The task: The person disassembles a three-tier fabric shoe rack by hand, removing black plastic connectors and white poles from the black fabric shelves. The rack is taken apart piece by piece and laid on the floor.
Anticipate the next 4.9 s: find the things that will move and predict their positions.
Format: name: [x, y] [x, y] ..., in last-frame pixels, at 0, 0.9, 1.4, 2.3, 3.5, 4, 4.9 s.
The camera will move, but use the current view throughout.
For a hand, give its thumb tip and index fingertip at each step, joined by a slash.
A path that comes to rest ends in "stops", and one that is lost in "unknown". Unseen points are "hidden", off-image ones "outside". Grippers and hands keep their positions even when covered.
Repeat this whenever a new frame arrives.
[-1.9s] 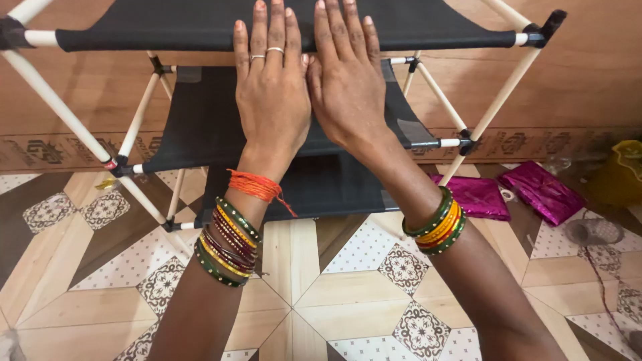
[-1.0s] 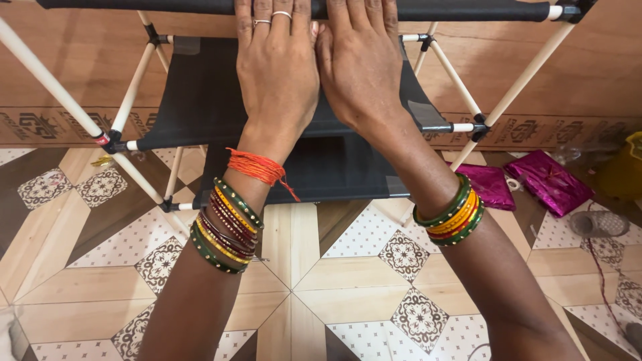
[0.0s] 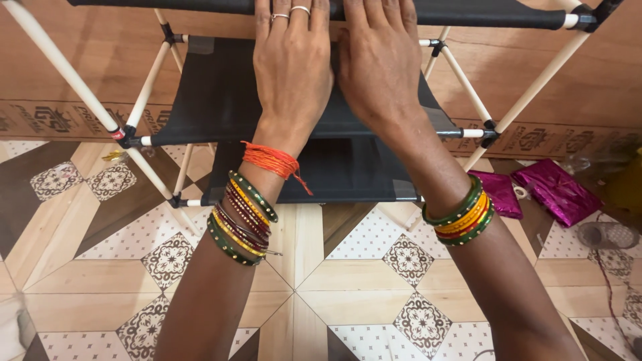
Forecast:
shoe rack with white poles and black shelves: [311, 103] [314, 108] [325, 110] [308, 103] [306, 95] [310, 97] [296, 94]
black fabric shelf with poles: [306, 6] [318, 4] outside outside outside outside outside
left hand: [310, 32]/outside [287, 20]/outside [320, 54]/[290, 3] [16, 10]/outside outside [33, 8]/[51, 7] outside/[52, 6]
right hand: [349, 36]/outside [371, 27]/outside [384, 47]/[373, 1] [99, 46]/[93, 39] [99, 40]/[77, 23] [85, 39]/[123, 46] [77, 52]/[47, 0]

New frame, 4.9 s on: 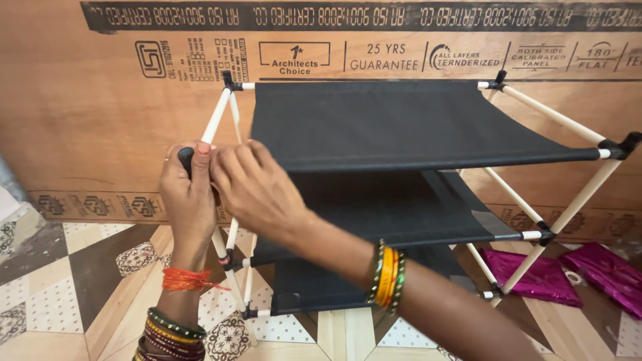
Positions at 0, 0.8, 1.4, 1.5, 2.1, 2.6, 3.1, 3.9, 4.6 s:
left hand: [202, 144]/[210, 151] [210, 139]/[209, 158] [205, 135]/[204, 153] [207, 134]/[206, 150] [212, 144]/[217, 161] [209, 147]/[214, 169] [211, 167]/[220, 159] [205, 156]/[213, 153] [191, 135]/[198, 162]
right hand: [227, 183]/[221, 154] [227, 174]/[240, 174] [234, 180]/[234, 171] [234, 179]/[238, 171] [222, 182]/[248, 176] [225, 183]/[246, 174] [233, 177]/[247, 183] [231, 180]/[239, 171] [218, 174]/[218, 170]

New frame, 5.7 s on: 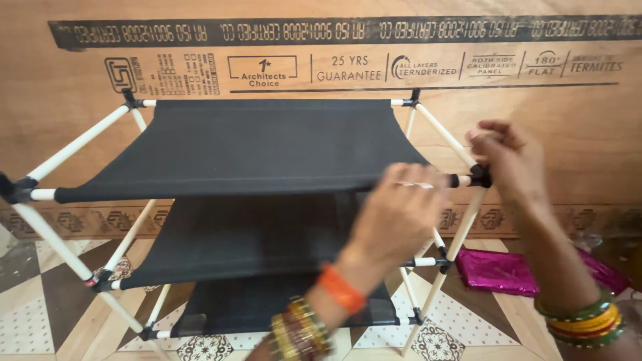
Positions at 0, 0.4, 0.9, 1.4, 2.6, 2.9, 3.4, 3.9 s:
shoe rack with white poles and black shelves: [276, 229] [271, 223] [271, 220] [270, 219] [253, 249] [239, 263] [239, 263] [225, 249]
black fabric shelf with poles: [266, 145] [269, 139] [269, 138] [266, 137] [255, 152] [236, 165] stops
white pole with two black connectors: [444, 135] [447, 132] [435, 132] [433, 127] [407, 145] [394, 172] [394, 185] [390, 193]
left hand: [440, 196]/[435, 175] [446, 180]/[443, 169] [454, 187]/[432, 167] [468, 157]/[452, 157] [449, 195]/[436, 183] [408, 286]/[392, 276] [387, 179]/[381, 163] [412, 159]/[403, 149]
right hand: [471, 136]/[474, 128] [463, 156]/[454, 163] [465, 187]/[458, 172] [439, 192]/[428, 199] [438, 175]/[425, 172] [400, 164]/[412, 140] [392, 154]/[412, 119] [388, 126]/[385, 118]

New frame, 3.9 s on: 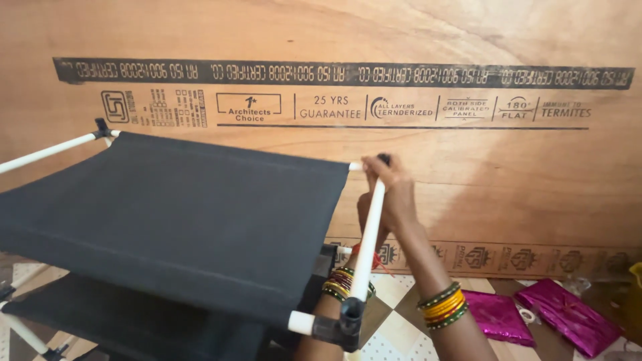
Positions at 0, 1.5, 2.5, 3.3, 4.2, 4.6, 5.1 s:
shoe rack with white poles and black shelves: [186, 296] [142, 331] [159, 313] [159, 317] [132, 337] [134, 322] [131, 340]
black fabric shelf with poles: [186, 216] [154, 234] [148, 230] [146, 230] [129, 230] [149, 207] [150, 213]
white pole with two black connectors: [370, 233] [353, 252] [354, 247] [354, 246] [348, 231] [356, 199] [365, 200]
left hand: [396, 197]/[388, 186] outside/[332, 300] [347, 349]/[335, 280] [349, 349]/[338, 280] [337, 341]/[330, 261] [294, 264]/[312, 305] [308, 241]/[292, 259]
right hand: [368, 166]/[365, 158] [372, 192]/[369, 156] [362, 188]/[364, 205] [366, 186]/[369, 200] [376, 190]/[386, 186] [303, 288]/[311, 258] [317, 246]/[328, 255]

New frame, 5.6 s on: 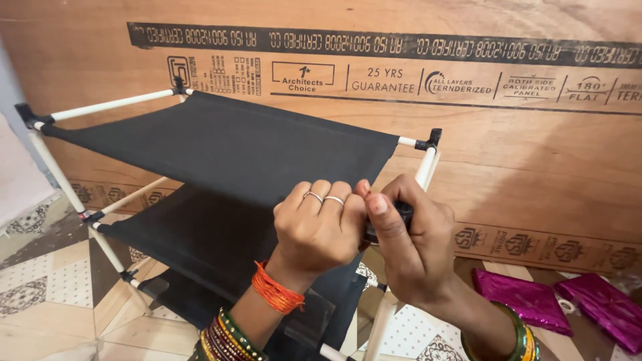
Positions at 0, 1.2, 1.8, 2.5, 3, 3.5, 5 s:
black fabric shelf with poles: [256, 148] [255, 145] [258, 141] [268, 141] [277, 141] [287, 136] [261, 150]
white pole with two black connectors: [424, 172] [419, 172] [419, 166] [418, 157] [434, 155] [447, 139] [421, 173]
left hand: [360, 181]/[345, 211] [361, 175]/[343, 206] [361, 175]/[343, 205] [364, 188]/[349, 216] [385, 222]/[367, 202] [139, 185]/[123, 188] [400, 256]/[387, 226]
right hand: [379, 201]/[381, 221] [384, 187]/[386, 213] [380, 184]/[383, 206] [364, 208]/[382, 217] [400, 211]/[406, 217] [455, 175]/[456, 180] [434, 231]/[411, 231]

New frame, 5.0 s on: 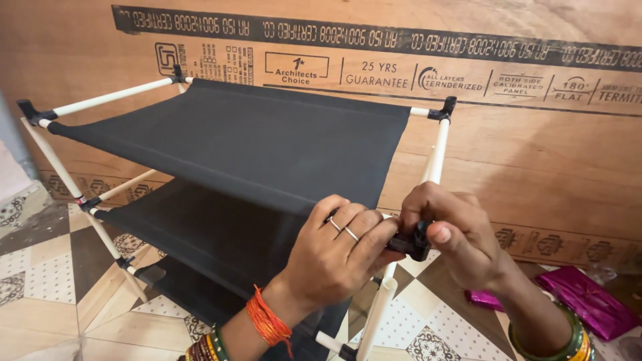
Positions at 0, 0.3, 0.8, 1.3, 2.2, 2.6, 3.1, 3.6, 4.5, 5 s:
black fabric shelf with poles: [261, 140] [263, 141] [258, 144] [257, 147] [250, 137] [239, 152] [240, 157] [213, 163] [219, 158] [203, 178]
white pole with two black connectors: [435, 165] [433, 177] [433, 177] [433, 177] [429, 172] [421, 186] [414, 204] [405, 219] [441, 234] [429, 177]
left hand: [403, 251]/[391, 220] [396, 256]/[387, 223] [389, 261]/[395, 231] [372, 264]/[386, 231] [369, 222]/[346, 215] [352, 249]/[340, 244] [329, 206]/[343, 200] [406, 137]/[409, 131] [404, 144]/[400, 142] [380, 158]/[387, 147]
right hand: [441, 226]/[413, 226] [472, 204]/[424, 205] [556, 128]/[506, 145] [472, 151]/[450, 158] [407, 226]/[422, 242] [400, 285]/[391, 262] [442, 125]/[440, 127] [427, 126]/[416, 129] [430, 135]/[427, 134] [443, 131]/[439, 136]

